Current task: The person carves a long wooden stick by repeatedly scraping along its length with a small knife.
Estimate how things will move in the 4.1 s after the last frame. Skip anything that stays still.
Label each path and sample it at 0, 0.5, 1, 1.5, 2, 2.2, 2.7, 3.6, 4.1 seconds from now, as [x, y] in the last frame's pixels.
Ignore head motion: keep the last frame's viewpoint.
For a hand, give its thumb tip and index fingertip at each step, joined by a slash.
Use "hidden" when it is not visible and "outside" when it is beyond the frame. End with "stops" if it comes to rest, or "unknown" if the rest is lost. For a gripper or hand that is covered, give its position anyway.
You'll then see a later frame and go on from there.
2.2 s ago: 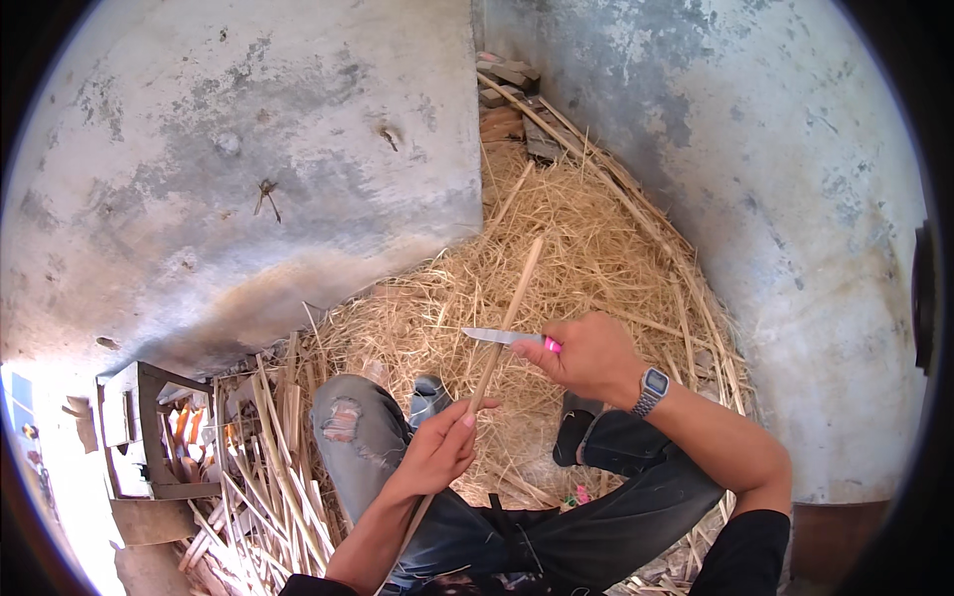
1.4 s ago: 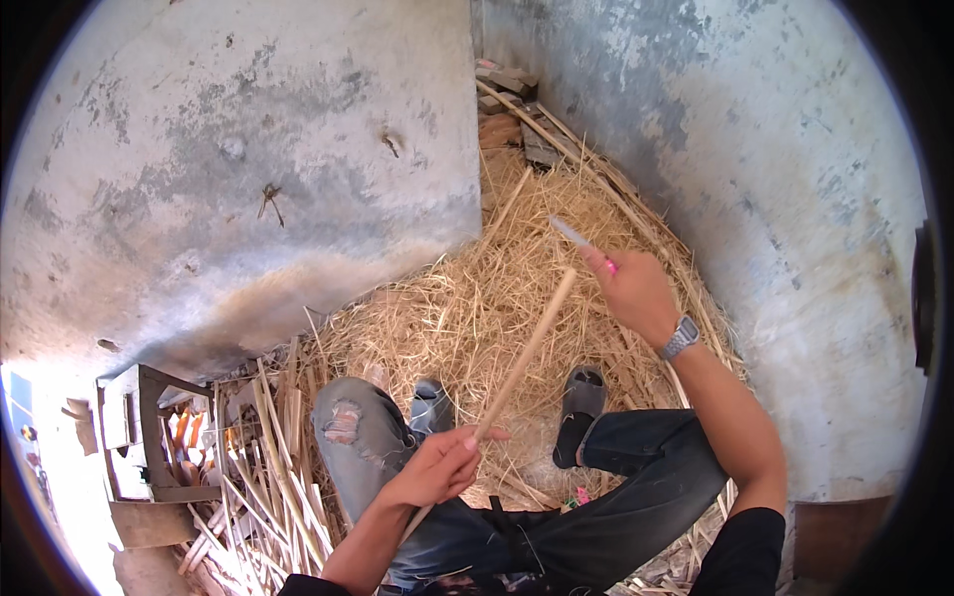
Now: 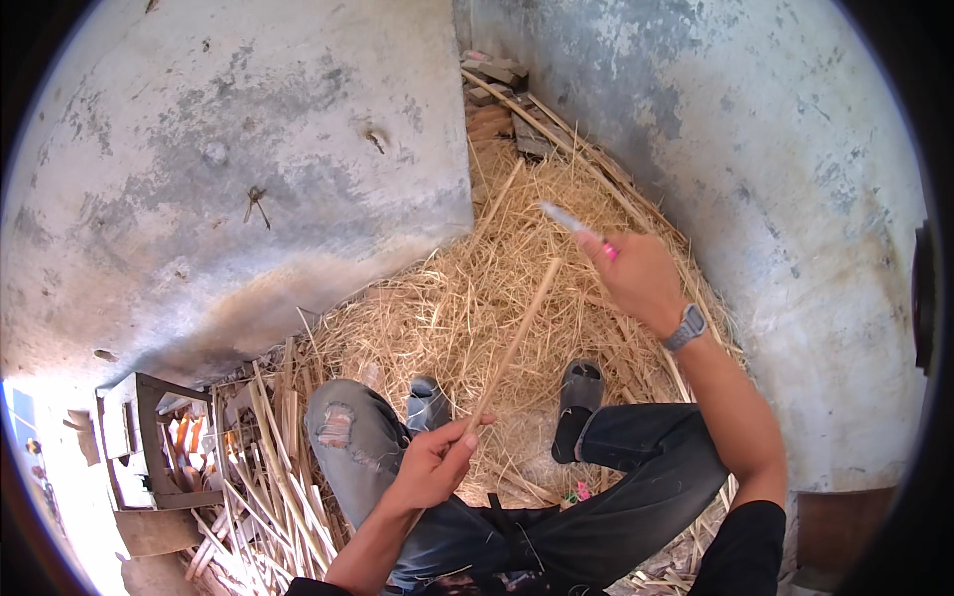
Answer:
long thin wooden stick: [483, 402] [467, 404] [486, 407] [471, 407] [504, 436] [473, 410] stops
small knife with pink handle: [595, 240] [541, 320] [591, 236] [505, 399] [622, 207] [635, 225] [547, 291] [527, 289] [505, 348]
left hand: [472, 437]/[486, 417] [446, 426]/[486, 439] [449, 446]/[497, 462] [460, 416]/[486, 398] [466, 463]/[485, 435] [456, 439]/[480, 409] [459, 436]/[479, 402] stops
right hand: [577, 245]/[610, 277] [515, 341]/[558, 343] [590, 243]/[607, 281] [486, 414]/[532, 409] [617, 210]/[639, 253] [631, 229]/[644, 269] [551, 292]/[565, 303] [519, 311]/[529, 322] [510, 347]/[520, 356]

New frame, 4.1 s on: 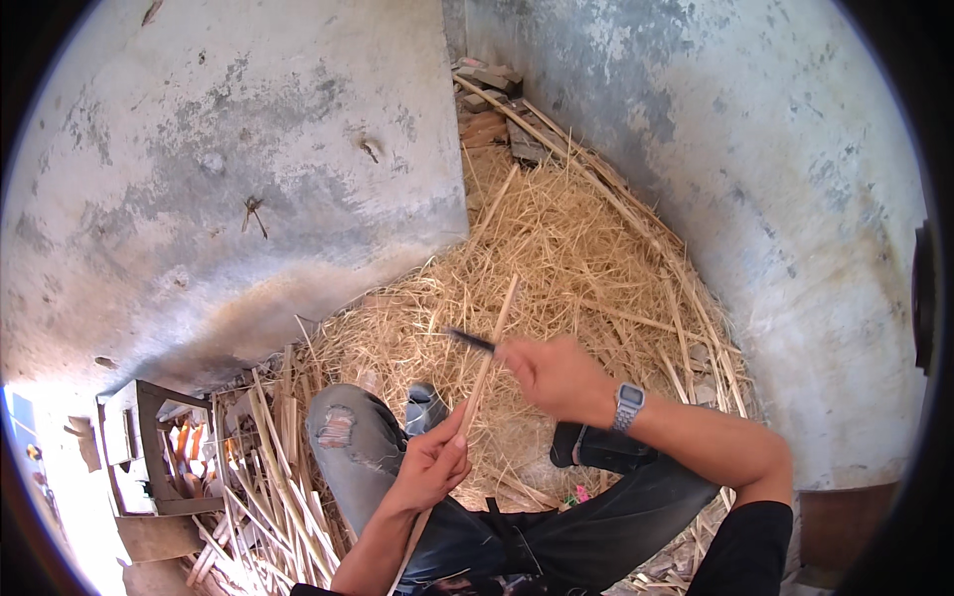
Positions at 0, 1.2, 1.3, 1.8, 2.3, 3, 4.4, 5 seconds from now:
long thin wooden stick: [467, 417] [463, 417] [459, 413] [504, 375] [483, 356] [471, 343] [577, 374] [557, 360]
small knife with pink handle: [502, 352] [481, 397] [487, 366] [580, 259] [531, 309] [489, 362] [589, 417] [547, 425]
left hand: [464, 440]/[473, 401] [454, 434]/[469, 396] [448, 435]/[464, 399] [470, 458]/[488, 427] [452, 443]/[472, 416] [441, 434]/[465, 402] [511, 473]/[522, 441] [496, 464]/[502, 441]
right hand: [507, 351]/[517, 360] [482, 400]/[504, 405] [488, 373]/[506, 382] [556, 261]/[564, 279] [527, 322]/[546, 337] [486, 365]/[491, 378] [580, 423]/[594, 423] [533, 428]/[572, 426]

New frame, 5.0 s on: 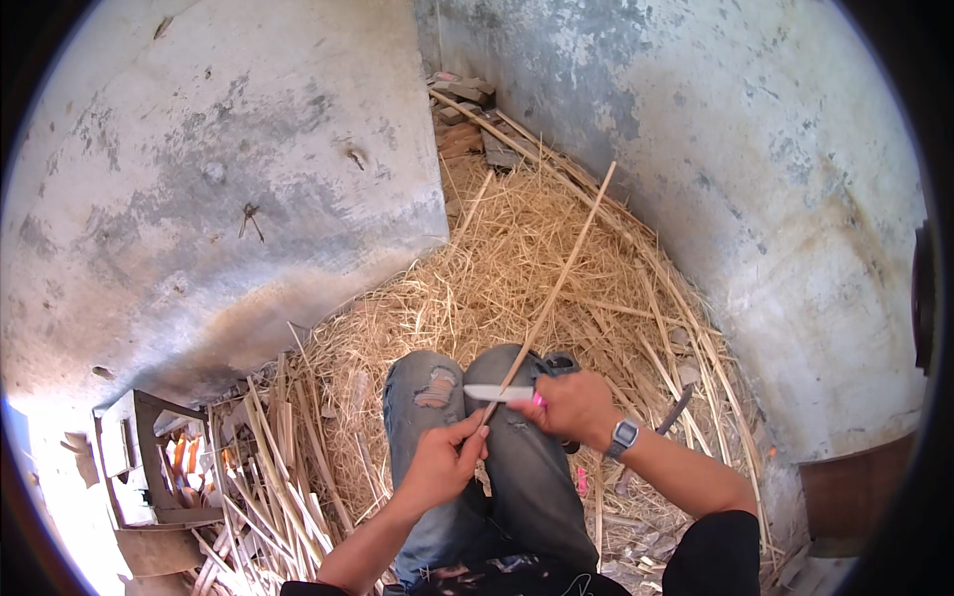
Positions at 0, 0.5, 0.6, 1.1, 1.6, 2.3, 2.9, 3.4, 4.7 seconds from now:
long thin wooden stick: [534, 334] [517, 333] [509, 334] [516, 340] [503, 341] [504, 340] [503, 344] [524, 340] [518, 335]
small knife with pink handle: [531, 396] [544, 352] [535, 357] [588, 264] [531, 354] [519, 381] [529, 370] [585, 303] [542, 341]
left hand: [485, 434]/[489, 414] [472, 439]/[483, 427] [464, 442]/[475, 430] [459, 457]/[469, 440] [458, 444]/[473, 437] [452, 439]/[472, 436] [445, 447]/[465, 442] [465, 458]/[472, 437] [463, 457]/[472, 443]
right hand: [517, 398]/[555, 398] [526, 356]/[557, 364] [523, 365]/[556, 364] [583, 267]/[599, 294] [517, 357]/[550, 363] [503, 388]/[543, 392] [516, 370]/[554, 378] [574, 302]/[592, 329] [533, 331]/[563, 351]

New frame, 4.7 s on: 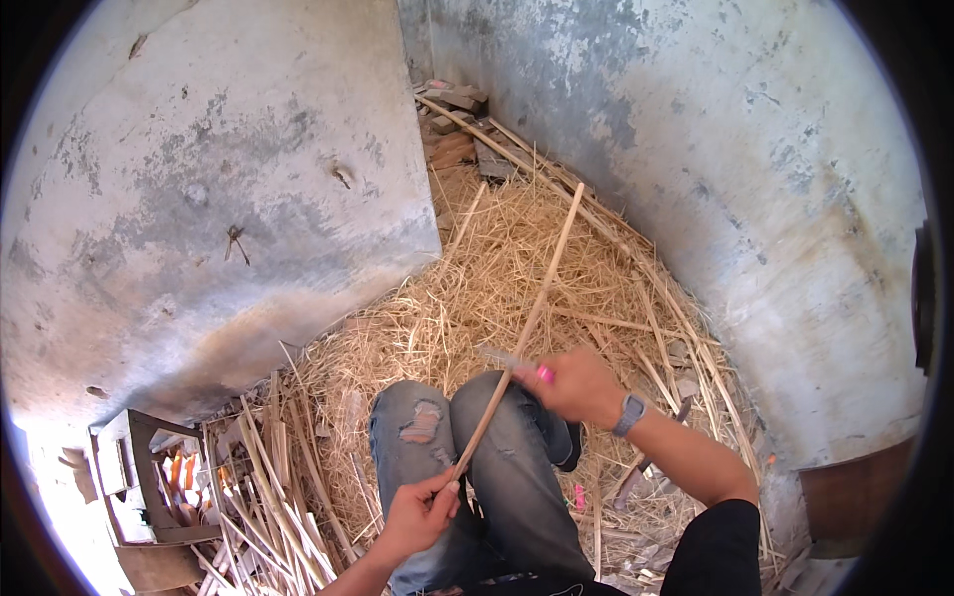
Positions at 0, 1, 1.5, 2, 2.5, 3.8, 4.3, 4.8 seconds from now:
long thin wooden stick: [511, 362] [514, 358] [514, 363] [512, 364] [504, 360] [510, 365] [493, 369] [506, 370]
small knife with pink handle: [537, 370] [550, 358] [575, 302] [544, 336] [594, 233] [560, 286] [492, 385] [540, 311]
right hand: [527, 360]/[558, 378] [531, 365]/[569, 373] [557, 305]/[589, 320] [525, 346]/[565, 346] [586, 237]/[578, 271] [558, 288]/[567, 304] [497, 375]/[511, 389] [542, 311]/[550, 329]

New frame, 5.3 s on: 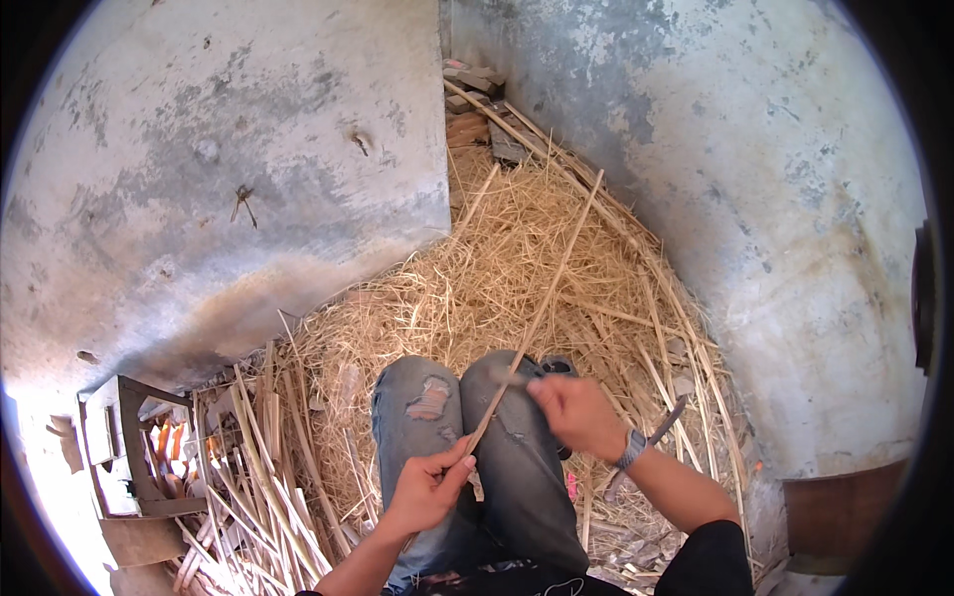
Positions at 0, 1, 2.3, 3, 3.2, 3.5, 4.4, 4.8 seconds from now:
long thin wooden stick: [522, 350] [514, 356] [515, 360] [501, 371] [502, 373] [493, 366] [493, 364] [505, 363]
small knife with pink handle: [537, 386] [561, 288] [535, 383] [543, 346] [564, 306] [545, 303] [510, 397] [574, 374]
left hand: [472, 464]/[475, 447] [462, 457]/[479, 443] [459, 453]/[484, 456] [451, 451]/[456, 473] [449, 455]/[447, 479] [449, 458]/[441, 486] [451, 451]/[445, 480] [464, 455]/[473, 484]
right hand: [534, 386]/[549, 405] [567, 287]/[568, 309] [537, 378]/[551, 403] [540, 343]/[547, 366] [563, 302]/[567, 326] [546, 296]/[558, 322] [513, 394]/[531, 412] [577, 369]/[583, 408]

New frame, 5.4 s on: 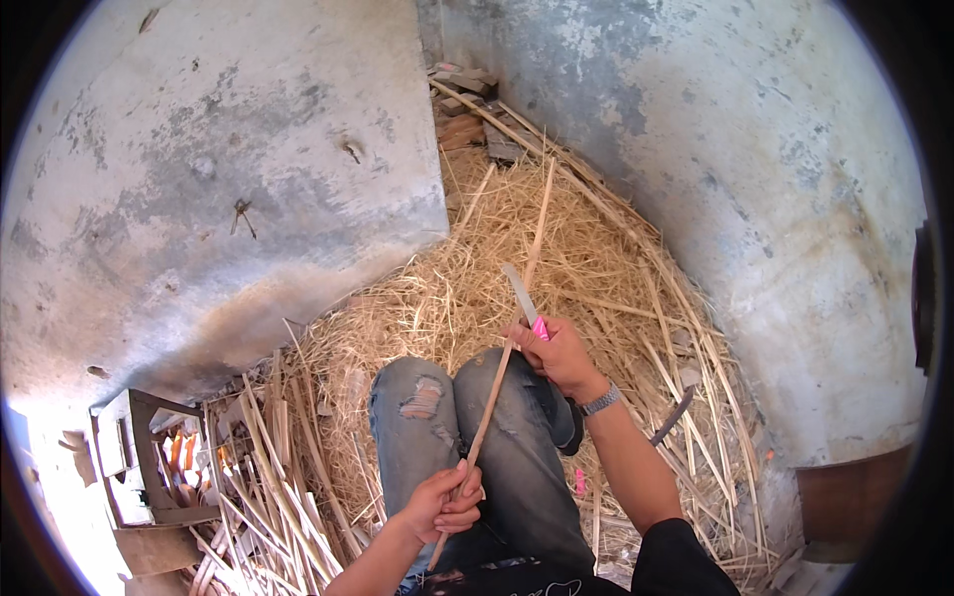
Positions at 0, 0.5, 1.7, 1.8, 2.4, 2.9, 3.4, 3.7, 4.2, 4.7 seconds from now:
long thin wooden stick: [504, 358] [510, 365] [509, 360] [492, 352] [449, 343] [495, 354] [482, 307] [502, 384] stops
small knife with pink handle: [535, 320] [543, 351] [552, 323] [564, 325] [587, 349] [597, 338] [575, 346] [521, 423] [515, 409] [558, 326]
left hand: [459, 459]/[467, 491] [475, 464]/[483, 435] [473, 468]/[478, 436] [474, 462]/[474, 426] [452, 413]/[423, 368] [420, 400]/[408, 364] [431, 427]/[435, 433] [469, 440]/[478, 469] [479, 458]/[478, 484] [475, 458]/[478, 481]
right hand: [513, 331]/[507, 338] [530, 350]/[546, 367] [543, 323]/[572, 339] [537, 336]/[564, 357] [591, 361]/[591, 362] [617, 343]/[616, 343] [555, 365]/[581, 365] [508, 433]/[540, 432] [509, 407]/[546, 405] [540, 343]/[571, 341]

